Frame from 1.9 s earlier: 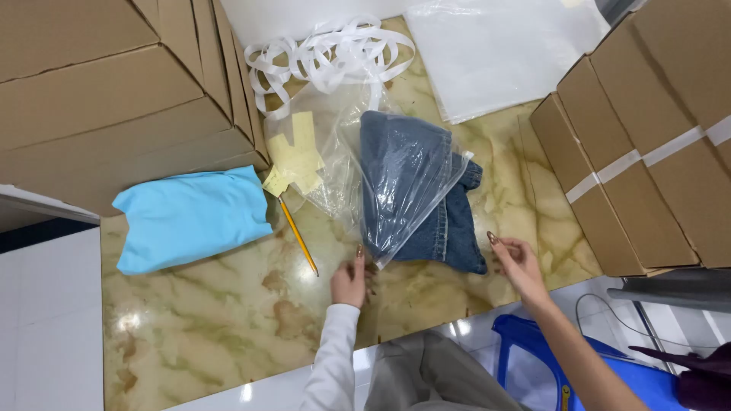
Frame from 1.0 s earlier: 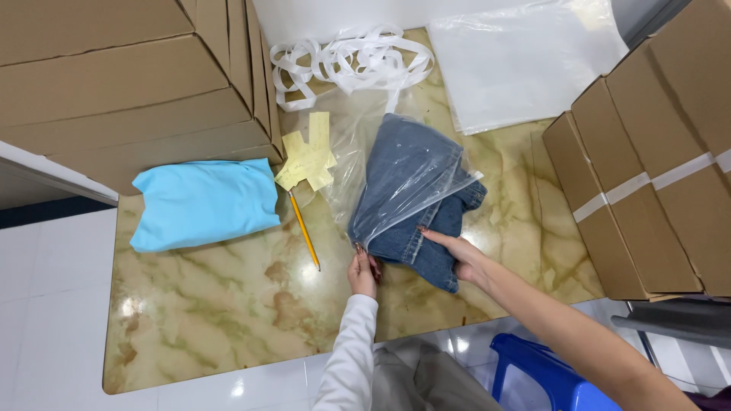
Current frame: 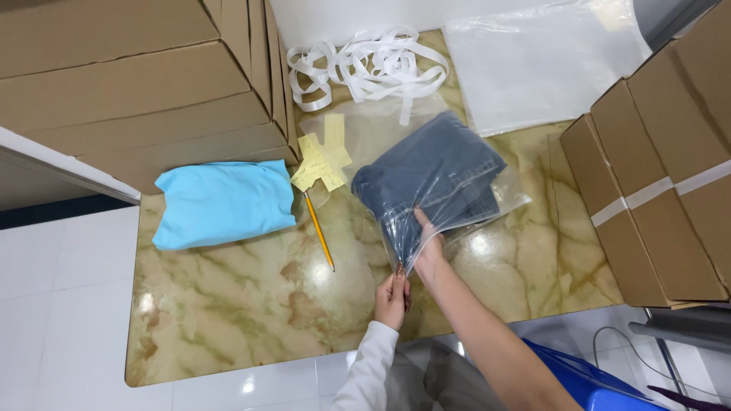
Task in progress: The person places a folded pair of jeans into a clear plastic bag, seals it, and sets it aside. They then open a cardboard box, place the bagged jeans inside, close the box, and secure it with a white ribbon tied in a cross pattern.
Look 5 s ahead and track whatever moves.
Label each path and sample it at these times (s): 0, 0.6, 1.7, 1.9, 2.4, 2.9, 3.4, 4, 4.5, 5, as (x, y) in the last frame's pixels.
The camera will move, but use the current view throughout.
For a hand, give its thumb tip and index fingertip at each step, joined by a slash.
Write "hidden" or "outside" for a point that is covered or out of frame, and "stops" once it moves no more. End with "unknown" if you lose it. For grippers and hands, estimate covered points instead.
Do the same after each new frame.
folded blue jeans: (429, 185) (415, 194) (413, 199) (407, 198) (395, 171) (387, 134) (405, 141) (419, 142) stops
clear plastic zip bag: (423, 177) (421, 189) (422, 194) (419, 195) (410, 186) (417, 182) (425, 186) (419, 194) (429, 189) (436, 187)
left hand: (400, 269)/(409, 292) (381, 287)/(392, 300) (414, 249)/(427, 247) (418, 250)/(435, 252) (422, 248)/(440, 253) (441, 242)/(460, 254) (422, 257)/(440, 262) (481, 268)/(482, 275) (531, 238)/(524, 245) (535, 236)/(534, 249)
right hand: (404, 205)/(405, 215) (437, 199)/(427, 207) (427, 213)/(417, 228) (425, 217)/(415, 234) (402, 184)/(395, 186) (394, 144)/(382, 147) (399, 170)/(407, 177) (525, 244)/(519, 247) (535, 238)/(535, 243) (542, 231)/(542, 244)

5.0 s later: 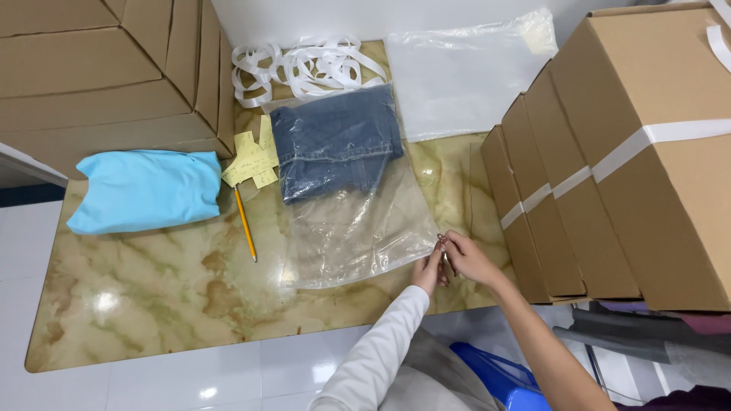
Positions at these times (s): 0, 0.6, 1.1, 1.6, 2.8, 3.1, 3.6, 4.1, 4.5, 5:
folded blue jeans: (336, 142) (336, 142) (336, 142) (336, 142) (336, 142) (335, 148) (325, 129) (305, 90) (309, 92) (311, 109)
clear plastic zip bag: (348, 191) (348, 190) (344, 180) (352, 181) (354, 192) (356, 194) (335, 166) (316, 123) (316, 112) (313, 130)
left hand: (443, 245)/(445, 259) (436, 240)/(446, 257) (328, 254)/(337, 265) (314, 271)/(322, 281) (284, 230)/(288, 243) (297, 217)/(297, 228) (252, 168)/(259, 177) (235, 118)/(241, 115) (238, 116)/(243, 120) (227, 140)/(256, 168)
right hand: (443, 240)/(442, 253) (446, 239)/(442, 249) (445, 238)/(441, 247) (462, 217)/(458, 228) (452, 190)/(453, 187) (415, 170)/(422, 177) (411, 120)/(417, 130) (390, 88)/(391, 63) (384, 86)/(385, 93) (383, 94)/(384, 102)

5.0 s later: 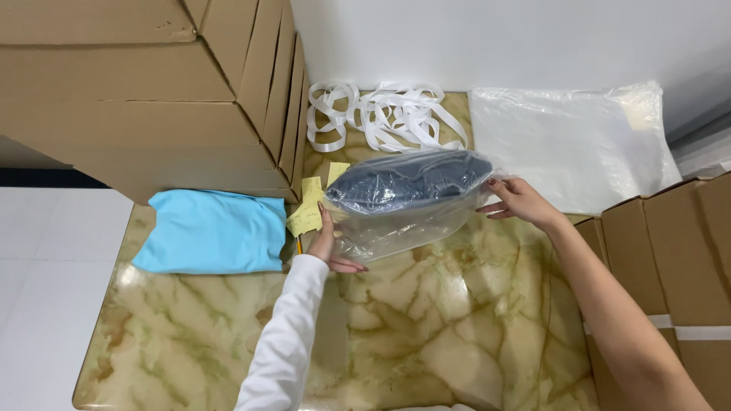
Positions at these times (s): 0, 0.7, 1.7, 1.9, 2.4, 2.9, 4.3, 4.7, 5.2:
folded blue jeans: (409, 183) (415, 221) (387, 298) (337, 339) (190, 389) (195, 340) (183, 357) stops
clear plastic zip bag: (407, 203) (418, 228) (390, 292) (342, 329) (206, 379) (208, 336) (187, 356) stops
brown cardboard mailer box: hidden hidden hidden hidden hidden hidden outside outside (357, 156)
left hand: (323, 208)/(338, 229) (314, 214)/(337, 222) (307, 267)/(313, 280) (258, 303)/(268, 312) (131, 340)/(150, 346) (159, 287)/(149, 290) outside outside (21, 291)/(101, 254)
right hand: (486, 177)/(480, 178) (520, 193)/(489, 216) (464, 247)/(467, 269) (418, 271)/(425, 294) (296, 321)/(307, 343) (294, 294)/(315, 301) outside outside (659, 312)/(642, 285)

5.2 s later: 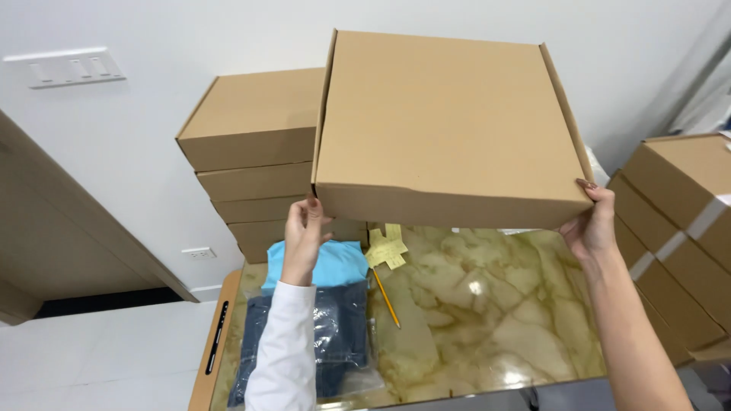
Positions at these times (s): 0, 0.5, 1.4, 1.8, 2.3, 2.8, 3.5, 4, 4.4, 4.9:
brown cardboard mailer box: (445, 131) (517, 271) (531, 279) (527, 281) (534, 287) (530, 291) (523, 240) (489, 236) (486, 237) (489, 228)
left hand: (313, 201)/(318, 208) (423, 292)/(413, 294) (442, 283)/(420, 280) (429, 288)/(424, 281) (416, 289)/(427, 280) (404, 286)/(416, 280) (405, 183)/(405, 165) (414, 212)/(412, 204) (425, 214)/(408, 212) (329, 299)/(319, 291)
right hand: (591, 188)/(581, 184) (653, 300)/(636, 303) (621, 327)/(619, 264) (639, 334)/(612, 283) (634, 302)/(622, 303) (634, 296)/(621, 298) (625, 154)/(649, 142) (550, 208)/(548, 201) (533, 212)/(548, 201) (439, 272)/(430, 265)

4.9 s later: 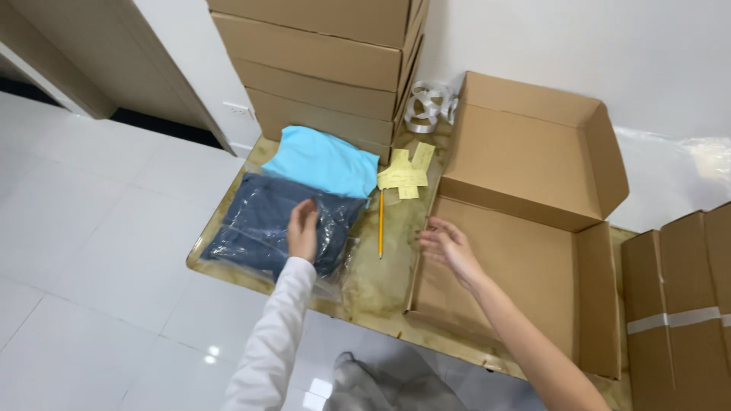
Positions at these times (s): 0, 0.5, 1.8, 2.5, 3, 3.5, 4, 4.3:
folded blue jeans: (281, 228) (299, 230) (492, 251) (492, 276) stops
clear plastic zip bag: (282, 232) (301, 234) (495, 255) (493, 279) stops
left hand: (315, 211)/(309, 199) (225, 205)/(219, 217) (421, 219)/(421, 220) (580, 259)/(577, 250) (710, 335)/(690, 332) (659, 272)/(648, 271) (503, 185)/(498, 177) (512, 175)/(505, 182)
right hand: (436, 233)/(433, 220) (350, 226)/(366, 238) (567, 232)/(561, 261) (571, 228)/(584, 239) (574, 176)/(567, 193) (553, 158)/(548, 176) (493, 162)/(492, 166) (493, 196)/(489, 198)

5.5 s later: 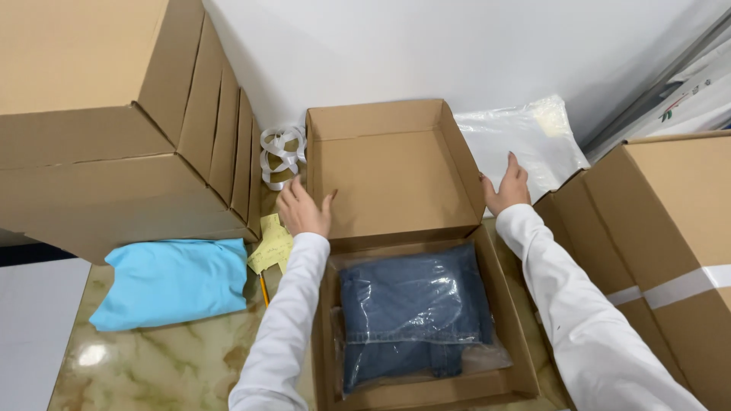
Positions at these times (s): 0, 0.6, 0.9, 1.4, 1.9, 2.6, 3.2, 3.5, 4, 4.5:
brown cardboard mailer box: (405, 240) (409, 235) (442, 275) outside (427, 342) (475, 409) (459, 329) (456, 320) (449, 297) (434, 356)
left hand: (329, 197)/(298, 175) (317, 230)/(306, 212) (337, 277)/(315, 244) outside/(316, 381) (324, 402)/(332, 388) outside/(302, 369) (282, 315)/(280, 273) (252, 302)/(276, 243) (322, 298)/(271, 254) (350, 407)/(315, 369)
right hand: (483, 179)/(511, 152) (503, 209)/(506, 204) (513, 248)/(522, 226) (622, 369)/(609, 339) (536, 389)/(520, 371) (635, 357)/(585, 304) (623, 248)/(583, 212) (637, 239)/(589, 190) (581, 249)/(599, 213) (562, 369)/(552, 340)

